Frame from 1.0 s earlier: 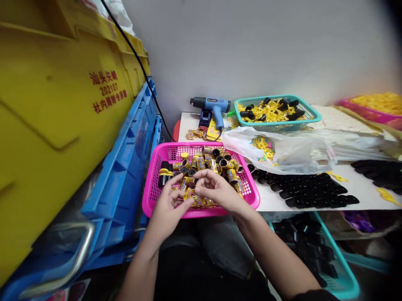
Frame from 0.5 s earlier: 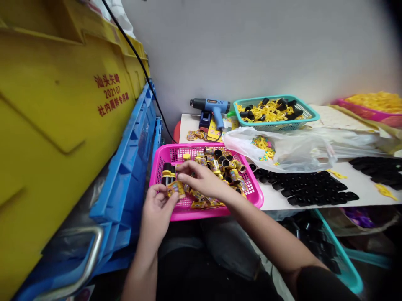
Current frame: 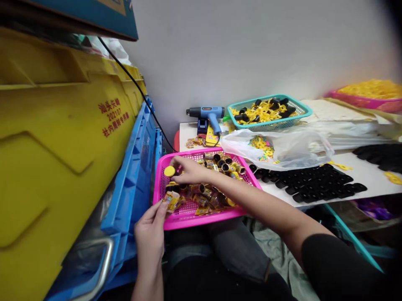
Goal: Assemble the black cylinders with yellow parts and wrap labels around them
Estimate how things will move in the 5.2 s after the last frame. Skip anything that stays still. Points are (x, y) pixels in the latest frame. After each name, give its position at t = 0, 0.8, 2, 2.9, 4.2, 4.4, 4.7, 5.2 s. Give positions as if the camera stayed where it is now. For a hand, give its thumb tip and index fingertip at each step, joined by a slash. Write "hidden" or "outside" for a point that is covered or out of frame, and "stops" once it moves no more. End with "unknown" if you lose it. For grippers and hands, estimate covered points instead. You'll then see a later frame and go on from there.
yellow printed label sleeve: (171, 201) (194, 202) (200, 201) (193, 177) hidden hidden hidden hidden
black cylinder with yellow cap: (173, 171) (222, 193) (211, 198) (195, 176) hidden hidden hidden hidden
yellow printed label sleeve: hidden hidden hidden hidden (199, 196) (198, 197) (187, 198) (181, 205)
left hand: (165, 203)/(163, 200) (192, 201)/(188, 198) (209, 206)/(199, 194) (202, 176)/(190, 160) (201, 205)/(191, 183) (202, 202)/(192, 189) (184, 201)/(179, 199) (175, 204)/(172, 200)
right hand: (173, 182)/(170, 171) (220, 198)/(212, 183) (214, 208)/(212, 194) (208, 203)/(213, 212) (198, 203)/(199, 190) (203, 193)/(204, 185) (182, 178)/(176, 177) (174, 175)/(173, 177)

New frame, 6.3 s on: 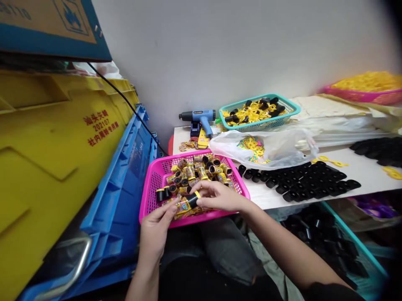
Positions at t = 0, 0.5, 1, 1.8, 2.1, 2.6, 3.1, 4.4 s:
yellow printed label sleeve: (183, 207) (187, 210) (187, 214) hidden hidden hidden hidden hidden
black cylinder with yellow cap: (194, 201) (194, 209) (193, 211) hidden hidden hidden hidden hidden
yellow printed label sleeve: hidden hidden hidden hidden (194, 197) (185, 199) (176, 200) (158, 200)
left hand: (175, 205)/(174, 200) (194, 214)/(188, 201) (197, 219)/(191, 206) (175, 186)/(173, 179) (176, 194)/(174, 189) (183, 198)/(177, 197) (173, 201)/(172, 193) (152, 200)/(152, 197)
right hand: (196, 204)/(191, 197) (202, 201)/(186, 195) (202, 207)/(187, 200) (190, 224)/(194, 223) (192, 190)/(197, 197) (188, 194)/(193, 197) (183, 205)/(189, 206) (172, 176)/(167, 170)

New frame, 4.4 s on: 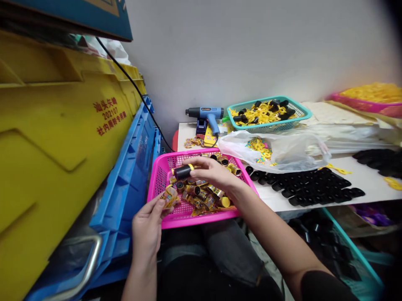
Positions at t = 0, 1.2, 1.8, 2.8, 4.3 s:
yellow printed label sleeve: (170, 197) (198, 214) (180, 172) hidden hidden
black cylinder with yellow cap: (183, 171) (202, 212) (183, 170) hidden hidden
yellow printed label sleeve: hidden hidden hidden (207, 196) (172, 199)
left hand: (165, 198)/(163, 194) (207, 214)/(202, 203) (184, 179)/(176, 164) (189, 193)/(188, 189) (165, 199)/(161, 194)
right hand: (186, 173)/(180, 166) (209, 204)/(196, 199) (197, 197)/(201, 206) (207, 189)/(210, 195) (180, 178)/(179, 172)

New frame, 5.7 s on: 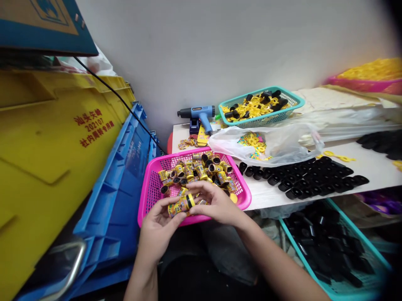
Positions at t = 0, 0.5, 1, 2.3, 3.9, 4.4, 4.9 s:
yellow printed label sleeve: (177, 207) (177, 214) (156, 177) hidden hidden hidden hidden
black cylinder with yellow cap: (187, 201) (184, 211) (157, 177) hidden hidden hidden hidden
left hand: (183, 212)/(176, 199) (187, 219)/(182, 206) (154, 188)/(148, 177) (196, 181)/(197, 171) unknown
right hand: (190, 212)/(186, 193) (190, 208)/(179, 201) (209, 183)/(205, 181) (213, 175)/(212, 158) unknown

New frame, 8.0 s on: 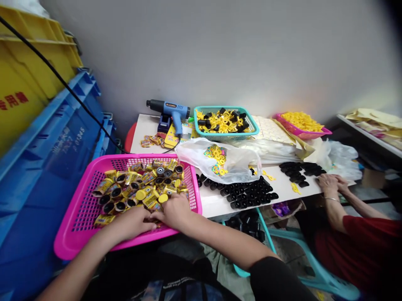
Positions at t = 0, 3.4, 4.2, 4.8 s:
left hand: (155, 226)/(156, 229) (177, 191)/(173, 184) (177, 191)/(173, 185) (180, 193)/(174, 186)
right hand: (147, 215)/(164, 211) (219, 149)/(220, 149) (213, 146)/(215, 145) (222, 136)/(222, 136)

